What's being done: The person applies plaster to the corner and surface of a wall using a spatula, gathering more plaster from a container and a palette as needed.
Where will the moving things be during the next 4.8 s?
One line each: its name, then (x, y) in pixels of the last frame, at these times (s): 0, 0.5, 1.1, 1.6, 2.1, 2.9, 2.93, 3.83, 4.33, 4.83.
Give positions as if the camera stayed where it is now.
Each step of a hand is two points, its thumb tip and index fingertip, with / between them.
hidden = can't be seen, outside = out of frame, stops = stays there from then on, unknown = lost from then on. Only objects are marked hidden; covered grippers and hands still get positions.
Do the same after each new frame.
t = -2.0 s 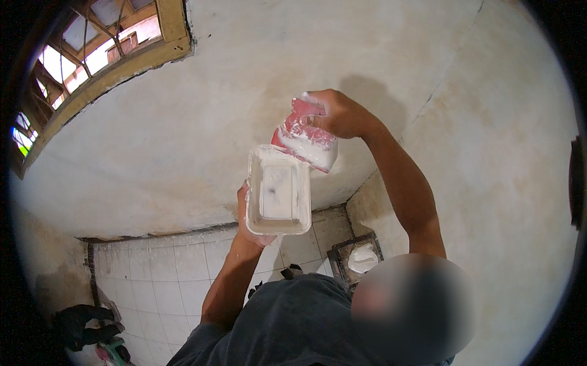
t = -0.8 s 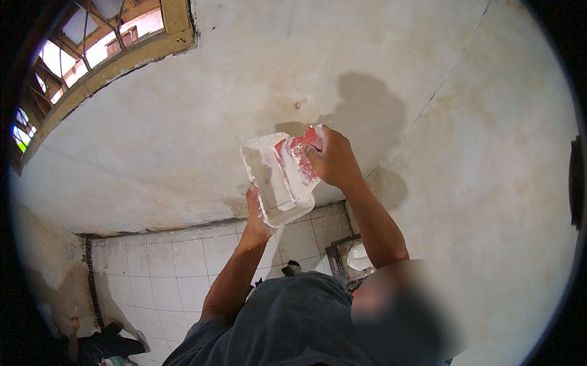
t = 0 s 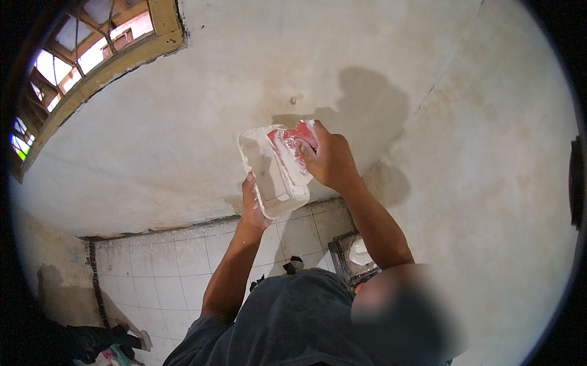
white rectangular plastic tray: (271, 173) (270, 169) (275, 171) (277, 172) (280, 173) (289, 177) (289, 177) (280, 188) (247, 186) (252, 190)
red plaster spatula: (292, 153) (297, 164) (301, 163) (305, 166) (301, 168) (295, 172) (295, 172) (305, 166) (434, 91) (471, 15)
right hand: (302, 144)/(310, 135) (309, 153)/(318, 149) (312, 155)/(320, 153) (317, 156)/(327, 148) (313, 159)/(323, 155) (303, 165)/(305, 157) (303, 165)/(305, 158) (321, 158)/(319, 155) (431, 93)/(432, 88) (466, 22)/(476, 20)

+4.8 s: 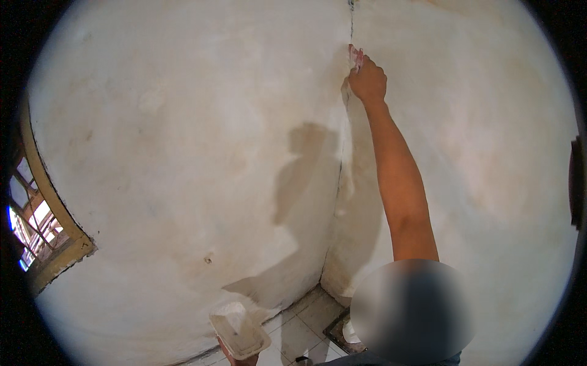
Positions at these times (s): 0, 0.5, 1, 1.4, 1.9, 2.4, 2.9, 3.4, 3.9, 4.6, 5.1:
white rectangular plastic tray: (239, 331) (247, 325) (244, 330) (234, 331) (232, 329) (224, 336) (221, 337) (220, 338) (223, 337) (219, 341) (224, 348)
red plaster spatula: (356, 59) (361, 62) (360, 63) (328, 105) (345, 107) (351, 129) (347, 156) (348, 160) (344, 173) (363, 41) (327, 209)
left hand: (247, 338)/(230, 317) (252, 331)/(243, 308) (220, 331)/(237, 315) (211, 335)/(227, 318) (211, 333)/(226, 313) (211, 344)/(216, 325) (240, 345)/(212, 328) (204, 343)/(209, 328) (202, 339)/(214, 325) (198, 346)/(207, 331) (208, 354)/(220, 341)
right hand: (354, 69)/(362, 60) (365, 65)/(368, 65) (360, 70)/(363, 71) (328, 114)/(332, 112) (344, 123)/(348, 123) (347, 142)/(351, 142) (345, 166)/(350, 164) (346, 171)/(348, 168) (344, 183)/(346, 181) (359, 42)/(365, 42) (324, 214)/(326, 203)

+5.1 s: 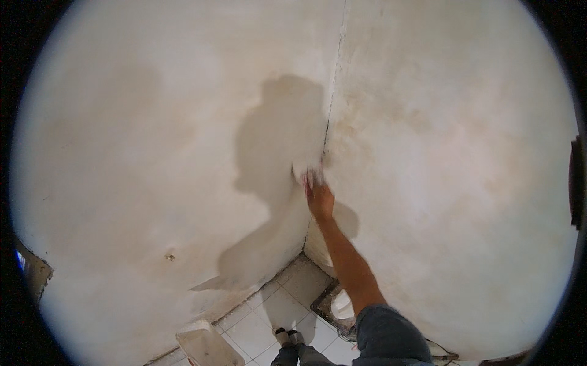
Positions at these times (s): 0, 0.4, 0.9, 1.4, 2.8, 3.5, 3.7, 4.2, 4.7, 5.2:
white rectangular plastic tray: (209, 348) (217, 351) (214, 346) (209, 354) (232, 335) (291, 323) (302, 325) (313, 320) (313, 317) (327, 307)
red plaster spatula: (310, 178) (318, 208) (361, 38) (333, 141) (364, 107) (348, 346) (353, 344) (354, 311) (352, 307) (358, 317)
left hand: (194, 357)/(203, 339) (238, 354)/(219, 339) (197, 356)/(202, 338) (200, 362)/(198, 346) (201, 337)/(219, 323) (266, 315)/(288, 315) (288, 318)/(300, 320) (301, 315)/(309, 316) (304, 313)/(310, 313) (321, 304)/(326, 304)
right hand: (307, 183)/(309, 170) (323, 205)/(320, 207) (367, 38)/(363, 42) (332, 152)/(336, 148) (380, 123)/(370, 121) (349, 352)/(352, 348) (356, 350)/(359, 346) (351, 318)/(351, 317) (349, 311)/(352, 309) (357, 324)/(357, 322)

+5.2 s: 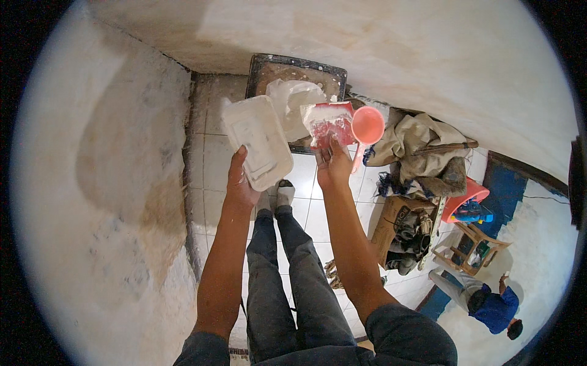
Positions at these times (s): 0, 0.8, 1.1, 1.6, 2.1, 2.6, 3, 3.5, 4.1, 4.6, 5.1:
white rectangular plastic tray: (257, 143) (259, 144) (250, 147) (256, 143) (265, 148) (270, 152) (269, 152) (290, 143) (310, 128) (326, 138) (326, 141)
red plaster spatula: (328, 124) (326, 128) (310, 114) (324, 132) (315, 143) (301, 150) (300, 148) (321, 130) (330, 110) (348, 119) (350, 122)
pink water dipper: (367, 126) (367, 126) (367, 126) (367, 126) (367, 126) (367, 126) (367, 126) (361, 124) (382, 157) (381, 169) (378, 174)
left hand: (239, 148)/(254, 137) (240, 150)/(255, 139) (232, 153)/(247, 140) (239, 148)/(253, 138) (245, 150)/(263, 143) (251, 155)/(266, 148) (247, 158)/(264, 147) (272, 148)/(281, 137) (302, 145)/(300, 134) (321, 156)/(317, 144) (322, 160)/(318, 147)
right hand: (335, 138)/(333, 132) (330, 144)/(327, 138) (312, 127)/(312, 122) (330, 148)/(329, 143) (321, 160)/(316, 155) (312, 160)/(316, 160) (358, 143)/(352, 142) (349, 152)/(351, 154) (360, 201)/(360, 201) (349, 212)/(351, 214) (346, 219)/(349, 220)

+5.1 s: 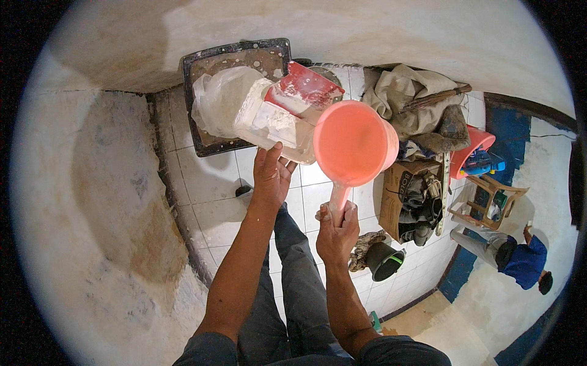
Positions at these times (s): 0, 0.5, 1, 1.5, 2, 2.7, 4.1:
white rectangular plastic tray: (280, 122) (279, 123) (260, 127) (254, 131) (259, 127) (275, 119) (271, 123)
red plaster spatula: (303, 91) (298, 93) (280, 98) (275, 103) (279, 101) (293, 93) (290, 97)
pink water dipper: (353, 145) (364, 146) (338, 98) (328, 84) (332, 94) (355, 130) (343, 110)
left hand: (279, 145)/(275, 130) (276, 147)/(273, 132) (255, 150)/(254, 133) (244, 153)/(247, 136) (252, 147)/(250, 133) (276, 142)/(268, 130) (265, 148)/(264, 131)
right hand: (325, 207)/(332, 207) (337, 205)/(339, 206) (326, 131)/(329, 134) (321, 118)/(328, 117) (327, 119)/(335, 117) (337, 179)/(353, 172) (331, 143)/(345, 138)

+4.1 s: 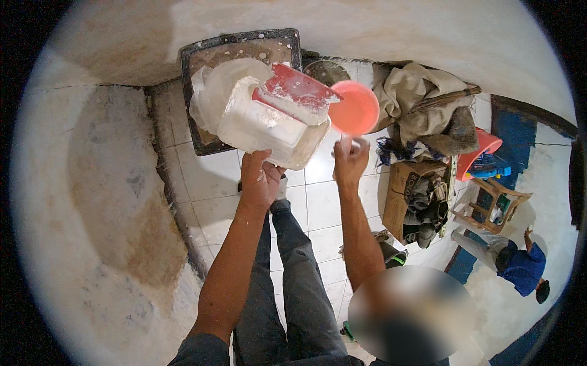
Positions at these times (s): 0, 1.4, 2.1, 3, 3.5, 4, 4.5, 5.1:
white rectangular plastic tray: (273, 124) (268, 129) (270, 134) (244, 134) (237, 140) (237, 146) (228, 144) (197, 146)
red plaster spatula: (295, 94) (291, 102) (293, 142) (241, 150) (249, 129) (242, 129) (258, 111) (263, 92)
pink water dipper: (352, 109) (333, 86) stops
left hand: (266, 152)/(266, 131) (264, 155)/(260, 136) (268, 157)/(264, 142) (241, 161)/(240, 144) (233, 162)/(231, 144) (231, 166)/(231, 151) (221, 168)/(221, 152) (189, 172)/(190, 154)
right hand: (338, 145)/(353, 139) (340, 102)/(354, 87) (288, 152)/(293, 145) (256, 154)/(259, 146) (252, 147)/(260, 143) (247, 144)/(257, 141) (270, 123)/(272, 116) (265, 106)/(272, 92)

